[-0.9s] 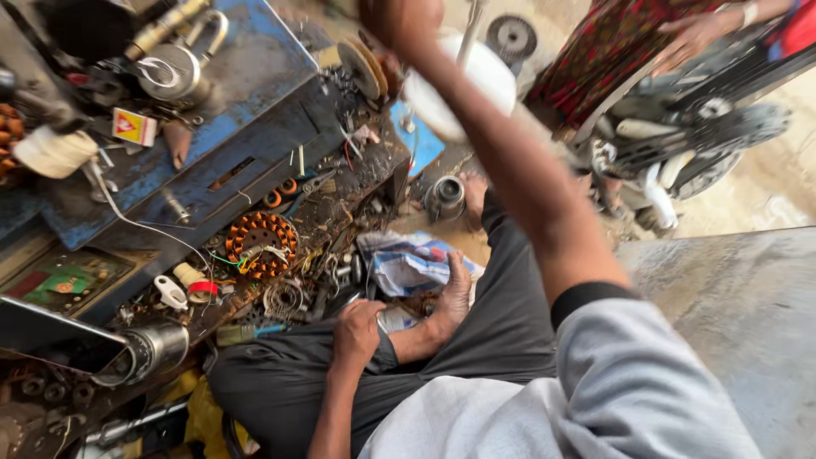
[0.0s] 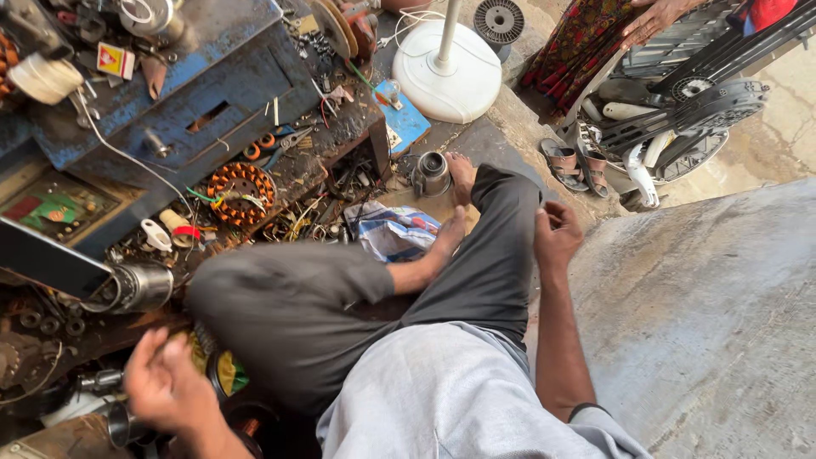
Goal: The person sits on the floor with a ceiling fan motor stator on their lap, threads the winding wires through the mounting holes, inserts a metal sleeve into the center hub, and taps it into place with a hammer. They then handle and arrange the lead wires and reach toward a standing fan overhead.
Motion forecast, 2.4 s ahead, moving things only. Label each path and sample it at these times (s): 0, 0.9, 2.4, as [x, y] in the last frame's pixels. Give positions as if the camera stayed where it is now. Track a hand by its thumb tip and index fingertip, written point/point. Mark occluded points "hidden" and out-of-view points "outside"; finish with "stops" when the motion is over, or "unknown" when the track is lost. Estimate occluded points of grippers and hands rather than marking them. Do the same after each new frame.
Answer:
white pedestal fan: [445, 61] [445, 61] outside
left hand: [178, 346]/[157, 336] [277, 30]/[279, 21] [288, 121]/[268, 99]
right hand: [538, 206]/[546, 199] [492, 198]/[502, 179] outside

